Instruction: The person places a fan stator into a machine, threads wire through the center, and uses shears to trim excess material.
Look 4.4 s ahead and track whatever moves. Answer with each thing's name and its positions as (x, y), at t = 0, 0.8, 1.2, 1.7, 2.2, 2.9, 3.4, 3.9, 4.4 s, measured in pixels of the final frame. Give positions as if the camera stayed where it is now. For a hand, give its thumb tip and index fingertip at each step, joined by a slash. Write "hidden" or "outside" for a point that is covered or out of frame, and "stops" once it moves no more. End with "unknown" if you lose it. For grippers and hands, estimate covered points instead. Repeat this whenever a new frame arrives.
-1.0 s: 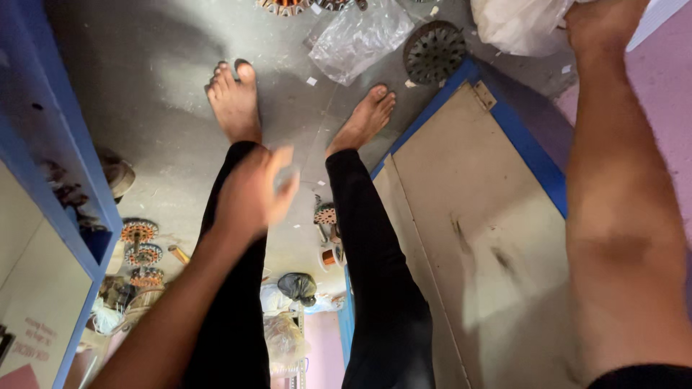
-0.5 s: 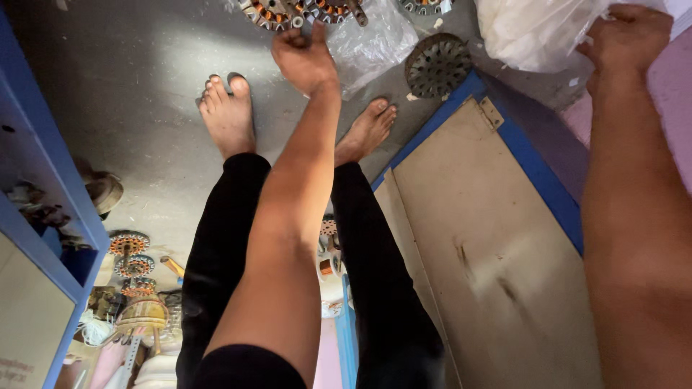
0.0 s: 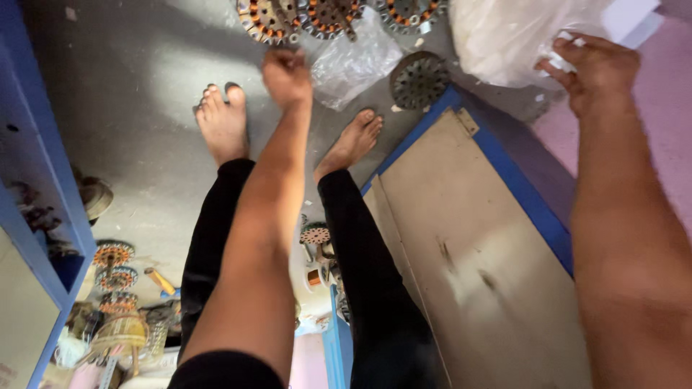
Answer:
bunch of small white insulation pieces: (564, 52) (667, 207) outside outside outside outside outside outside outside
left hand: (301, 55)/(292, 58) (328, 164)/(321, 167) (367, 297)/(360, 296) outside (9, 373)/(9, 359) outside outside outside outside
right hand: (563, 44)/(573, 38) outside outside outside outside outside outside outside outside

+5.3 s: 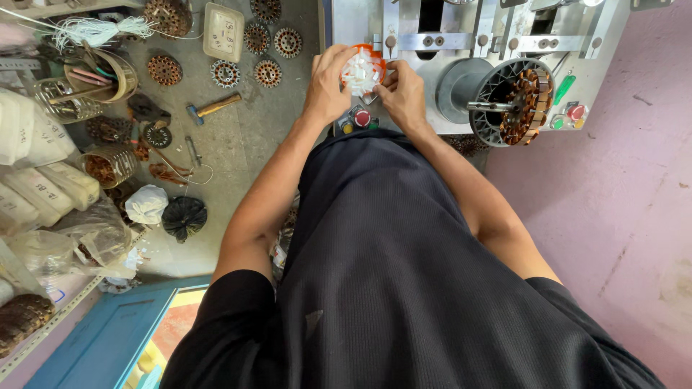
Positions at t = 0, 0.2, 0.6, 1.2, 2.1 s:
left hand: (344, 88)/(354, 50) (351, 98)/(355, 50) (351, 95)/(341, 44) (347, 91)/(331, 79) (360, 77)/(354, 74)
right hand: (376, 86)/(388, 67) (382, 77)/(390, 69) (370, 95)/(384, 92) stops

